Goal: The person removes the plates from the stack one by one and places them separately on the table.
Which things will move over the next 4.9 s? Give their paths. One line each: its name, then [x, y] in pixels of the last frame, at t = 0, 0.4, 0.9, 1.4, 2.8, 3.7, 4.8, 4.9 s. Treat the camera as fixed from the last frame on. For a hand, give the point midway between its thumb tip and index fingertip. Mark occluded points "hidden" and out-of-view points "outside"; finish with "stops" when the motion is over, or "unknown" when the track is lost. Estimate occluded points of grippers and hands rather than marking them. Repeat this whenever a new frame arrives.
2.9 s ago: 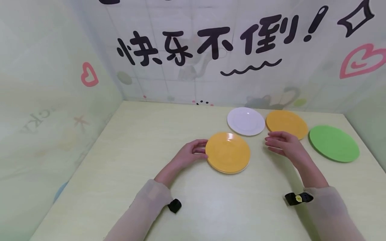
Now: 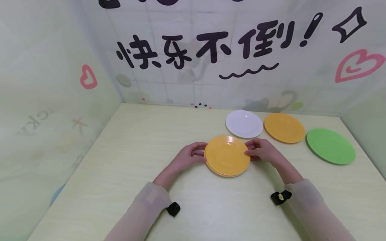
orange plate: [227, 155] [228, 155] [229, 155] [231, 153] [243, 149] [253, 147] [268, 150] [269, 150]
right hand: [238, 149] [239, 148] [240, 147] [243, 146] [256, 142] [267, 142] [280, 147] [281, 147]

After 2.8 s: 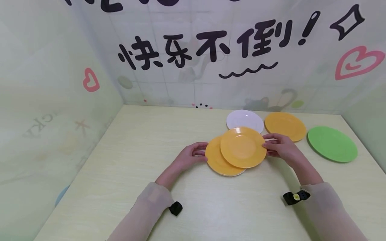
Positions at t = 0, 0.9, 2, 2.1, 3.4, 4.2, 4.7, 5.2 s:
orange plate: [243, 147] [253, 146] [267, 148] [268, 148] [272, 154] stops
right hand: [256, 141] [267, 141] [280, 145] [281, 145] [286, 153] [290, 149] [275, 141] [257, 142]

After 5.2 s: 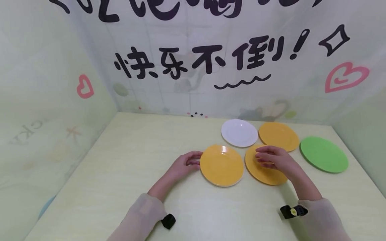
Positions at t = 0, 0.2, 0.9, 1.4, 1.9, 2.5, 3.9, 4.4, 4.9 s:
orange plate: [222, 165] [222, 165] [222, 165] [222, 165] [222, 165] [223, 164] [235, 157] [244, 156] [252, 156]
right hand: [252, 152] [245, 154] [236, 156] [235, 157] [233, 156] [235, 155] [249, 150] [258, 150] [266, 152]

